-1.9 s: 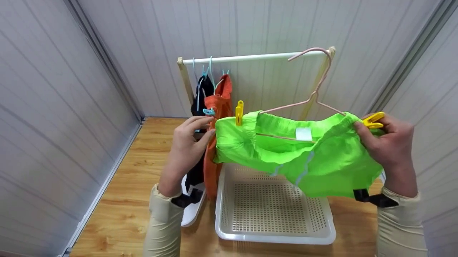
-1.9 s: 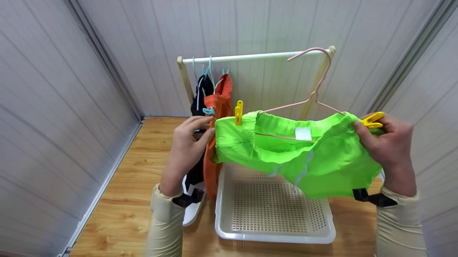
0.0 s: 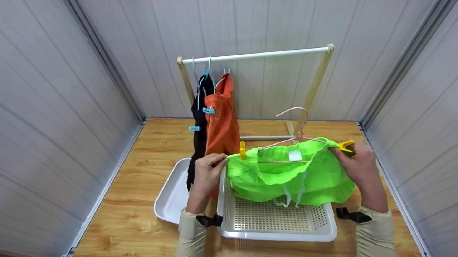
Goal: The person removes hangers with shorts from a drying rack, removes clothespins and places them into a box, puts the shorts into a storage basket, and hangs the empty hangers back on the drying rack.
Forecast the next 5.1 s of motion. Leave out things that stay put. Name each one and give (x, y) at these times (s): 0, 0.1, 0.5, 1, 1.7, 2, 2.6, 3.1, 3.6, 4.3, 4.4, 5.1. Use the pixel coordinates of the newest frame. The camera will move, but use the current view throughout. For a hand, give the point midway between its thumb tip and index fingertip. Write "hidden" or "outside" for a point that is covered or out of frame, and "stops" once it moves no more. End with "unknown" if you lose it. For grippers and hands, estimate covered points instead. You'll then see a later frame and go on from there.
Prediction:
neon green shorts: (292, 175) (292, 176) (288, 181) (287, 183) (286, 187) (286, 188) (285, 189) (284, 192) stops
pink wire hanger: (296, 142) (295, 144) (291, 151) (290, 158) (286, 165) (284, 166) (283, 169) (280, 174) stops
yellow clothespin: (243, 150) (242, 151) (240, 160) (242, 167) (242, 175) (242, 177) (242, 179) (242, 186) (240, 187) stops
yellow clothespin: (346, 146) (345, 148) (339, 152) (337, 158) (332, 164) (330, 165) (327, 167) (324, 169) stops
left hand: (225, 157) (226, 159) (225, 167) (227, 173) (228, 181) (230, 183) (234, 185) (237, 189) (238, 183) (237, 186) (237, 186) (236, 182)
right hand: (334, 147) (334, 149) (327, 156) (327, 161) (322, 166) (320, 166) (318, 168) (314, 171) (313, 174) stops

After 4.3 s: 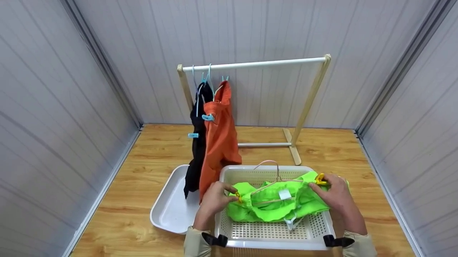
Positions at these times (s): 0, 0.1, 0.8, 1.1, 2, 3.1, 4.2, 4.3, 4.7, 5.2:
yellow clothespin: (238, 197) (238, 196) (236, 194) (232, 191) (196, 192) (180, 188) (185, 183) (184, 182) (182, 186) (182, 186)
left hand: (236, 194) (236, 194) (234, 190) (228, 186) (189, 187) (175, 185) (184, 183) (184, 183) (185, 187) (197, 190)
right hand: (311, 183) (311, 183) (311, 182) (311, 182) (310, 181) (311, 180) (311, 180) (311, 180) (317, 181) (323, 188)

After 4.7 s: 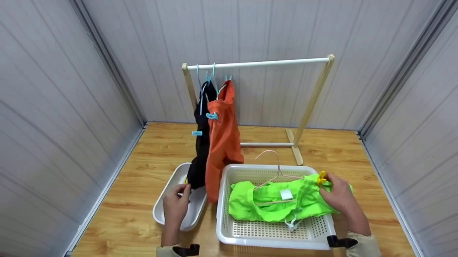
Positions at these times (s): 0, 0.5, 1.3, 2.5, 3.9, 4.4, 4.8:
neon green shorts: (282, 200) (286, 204) (290, 202) (301, 198) (311, 192) (315, 186) (316, 184)
pink wire hanger: (280, 181) (282, 180) (278, 185) (284, 193) (278, 189) (281, 189) (273, 180)
yellow clothespin: (321, 178) (325, 183) (327, 187) (334, 189) (318, 173) (314, 168) (303, 157)
left hand: (188, 185) (199, 188) (231, 198) (238, 205) stops
right hand: (319, 181) (325, 189) (339, 187) (354, 173) (345, 150) (338, 140) (333, 135)

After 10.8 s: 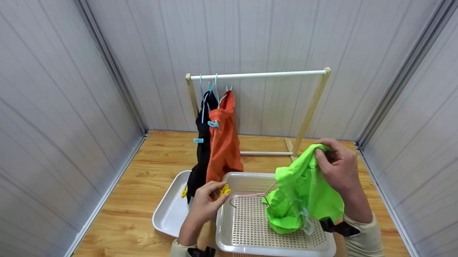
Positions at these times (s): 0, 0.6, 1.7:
yellow clothespin: (225, 191) (201, 200) (177, 203)
left hand: (225, 188) (201, 197) (176, 200)

